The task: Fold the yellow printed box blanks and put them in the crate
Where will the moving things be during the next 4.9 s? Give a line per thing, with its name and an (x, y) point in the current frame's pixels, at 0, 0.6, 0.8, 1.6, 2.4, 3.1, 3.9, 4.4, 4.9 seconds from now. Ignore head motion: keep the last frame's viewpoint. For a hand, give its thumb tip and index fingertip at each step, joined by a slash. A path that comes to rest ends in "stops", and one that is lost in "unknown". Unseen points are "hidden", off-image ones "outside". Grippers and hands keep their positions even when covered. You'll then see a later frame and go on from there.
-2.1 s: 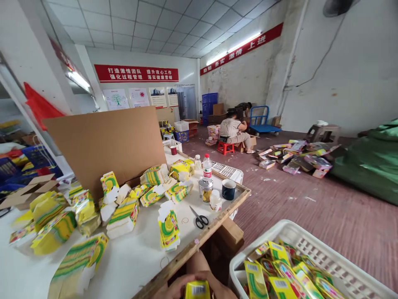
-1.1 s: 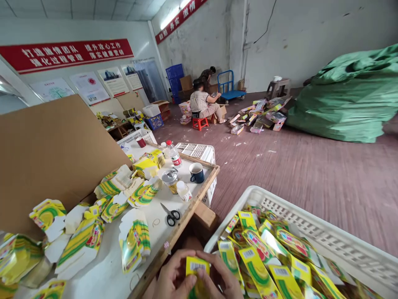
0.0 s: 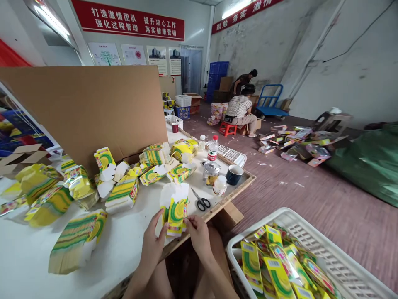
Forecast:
yellow printed box: (177, 213) (177, 232) (178, 238) (188, 252) (193, 268) (191, 257) (251, 264) stops
yellow printed box: hidden (166, 211) (166, 211) (166, 211) (166, 211) (166, 211) (170, 209) (175, 221) (183, 237)
left hand: (166, 222)/(164, 211) (172, 227)/(182, 222) (176, 227)/(182, 221) (186, 247)/(187, 235) (189, 262)/(188, 232) (190, 251)/(191, 226) (171, 232)/(178, 223) (166, 218)/(170, 209) (178, 227)/(184, 224)
right hand: (185, 216)/(184, 221) (182, 233)/(179, 236) (183, 236)/(180, 235) (192, 247)/(196, 232) (206, 235)/(203, 225) (198, 244)/(196, 229) (211, 233)/(209, 233) (187, 218)/(188, 215) (187, 238)/(187, 237)

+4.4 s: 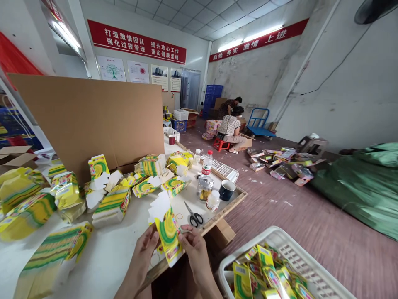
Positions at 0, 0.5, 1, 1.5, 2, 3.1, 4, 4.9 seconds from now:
yellow printed box: (169, 235) (176, 253) (182, 263) (183, 281) (183, 269) (240, 282) stops
yellow printed box: hidden (161, 224) (161, 224) (161, 224) (161, 224) (164, 224) (171, 247) (182, 275)
left hand: (159, 232)/(163, 222) (171, 242)/(177, 239) (173, 253)/(162, 227) (184, 272)/(181, 265) (183, 260)/(184, 241) (168, 251)/(173, 228) (166, 238)/(178, 235) (180, 264)/(178, 242)
right hand: (180, 233)/(181, 230) (179, 254)/(179, 254) (190, 256)/(193, 230) (191, 258)/(187, 253) (192, 254)/(186, 241) (205, 248)/(203, 245) (179, 244)/(178, 244) (191, 245)/(189, 249)

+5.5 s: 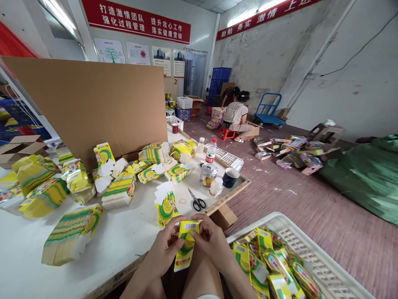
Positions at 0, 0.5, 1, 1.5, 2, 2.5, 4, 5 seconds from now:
yellow printed box: (186, 243) (187, 243) (210, 245) (240, 263) (240, 263) (240, 263) (240, 263) hidden
yellow printed box: (166, 207) (166, 207) (166, 207) (169, 210) (175, 223) (178, 225) (184, 247) (238, 263)
yellow printed box: hidden hidden hidden hidden (163, 205) (163, 205) (163, 205) (173, 211)
left hand: (185, 238)/(186, 219) (189, 238)/(189, 216) (191, 240)/(187, 212) (178, 231)/(177, 211) (170, 216)/(180, 212) (175, 220)/(166, 206) (185, 240)/(186, 218) (162, 216)/(164, 204)
right hand: (192, 231)/(190, 219) (192, 234)/(191, 220) (214, 232)/(210, 227) (181, 208)/(184, 207) (183, 225)/(182, 225) (182, 227)/(184, 230) (190, 234)/(187, 220) (182, 210)/(183, 209)

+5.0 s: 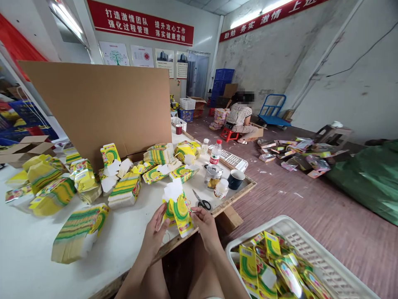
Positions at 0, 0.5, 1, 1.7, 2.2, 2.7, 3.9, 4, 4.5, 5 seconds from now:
yellow printed box: (181, 212) (182, 231) (188, 231) (193, 249) (193, 252) (239, 255) (246, 261) stops
yellow printed box: (169, 208) (169, 208) (169, 208) (169, 208) (169, 208) (169, 208) (183, 223) (186, 223) (190, 233) (189, 241)
left hand: (169, 216)/(171, 205) (179, 220)/(184, 215) (183, 226)/(175, 207) (190, 239)/(189, 220) (193, 241)/(191, 220) (187, 235)/(184, 211) (178, 215)/(183, 210) (180, 214)/(183, 210) (185, 230)/(184, 218) (188, 234)/(189, 218)
right hand: (189, 211)/(189, 210) (186, 231)/(185, 224) (191, 231)/(194, 216) (207, 226)/(201, 221) (195, 237)/(195, 223) (232, 236)/(232, 233) (187, 226)/(187, 223) (188, 225)/(187, 227) (197, 225)/(195, 213) (206, 218)/(204, 214)

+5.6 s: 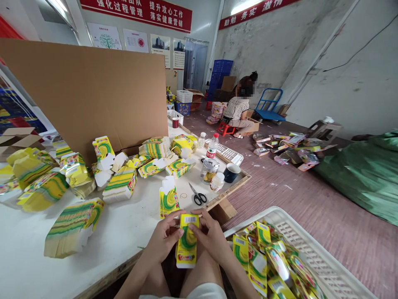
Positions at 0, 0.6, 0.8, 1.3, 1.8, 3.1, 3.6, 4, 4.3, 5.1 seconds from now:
yellow printed box: (187, 240) (241, 260) (241, 260) (241, 260) (241, 260) (241, 260) (241, 260) hidden hidden hidden
yellow printed box: (169, 199) (169, 198) (177, 203) (178, 222) (176, 223) (184, 238) (187, 242) (238, 256) stops
yellow printed box: hidden hidden (165, 200) (165, 200) (165, 200) (165, 200) (165, 200) (165, 200) (178, 204) (178, 226)
left hand: (186, 229)/(188, 211) (180, 226)/(178, 205) (182, 226)/(181, 206) (174, 216)/(184, 208) (177, 213)/(180, 208) (185, 229)/(187, 212) (188, 231)/(189, 211) (178, 227)/(175, 203) (183, 227)/(180, 204) (176, 213)/(180, 208)
right hand: (191, 224)/(190, 215) (215, 222)/(215, 216) (186, 205)/(190, 201) (186, 216)/(187, 218) (184, 220)/(184, 218) (191, 228)/(188, 214) (193, 217)/(189, 212) (226, 227)/(222, 221) (184, 206)/(187, 204) (182, 221)/(181, 221)

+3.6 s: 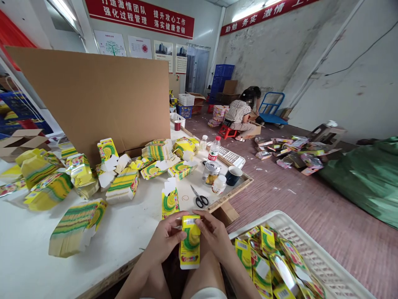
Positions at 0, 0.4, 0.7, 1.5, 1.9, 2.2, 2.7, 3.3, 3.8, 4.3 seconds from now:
yellow printed box: (190, 242) (240, 257) (241, 255) (241, 255) (241, 255) (241, 255) (241, 255) (241, 255) hidden hidden
yellow printed box: (170, 201) (170, 201) (181, 205) (181, 225) (181, 228) (182, 244) (182, 236) (179, 238) (182, 222) hidden
left hand: (191, 232)/(192, 213) (180, 228)/(177, 204) (185, 229)/(182, 206) (179, 214)/(183, 209) (180, 227)/(177, 205) (185, 240)/(182, 214) (186, 231)/(187, 213) (185, 233)/(187, 212) (181, 226)/(183, 204) (174, 226)/(182, 204)
right hand: (195, 218)/(191, 213) (228, 229)/(224, 224) (186, 207)/(189, 206) (184, 222)/(184, 222) (191, 222)/(192, 207) (194, 221)/(192, 225) (197, 218)/(192, 211) (191, 227)/(188, 215) (203, 217)/(201, 209) (186, 206)/(189, 203)

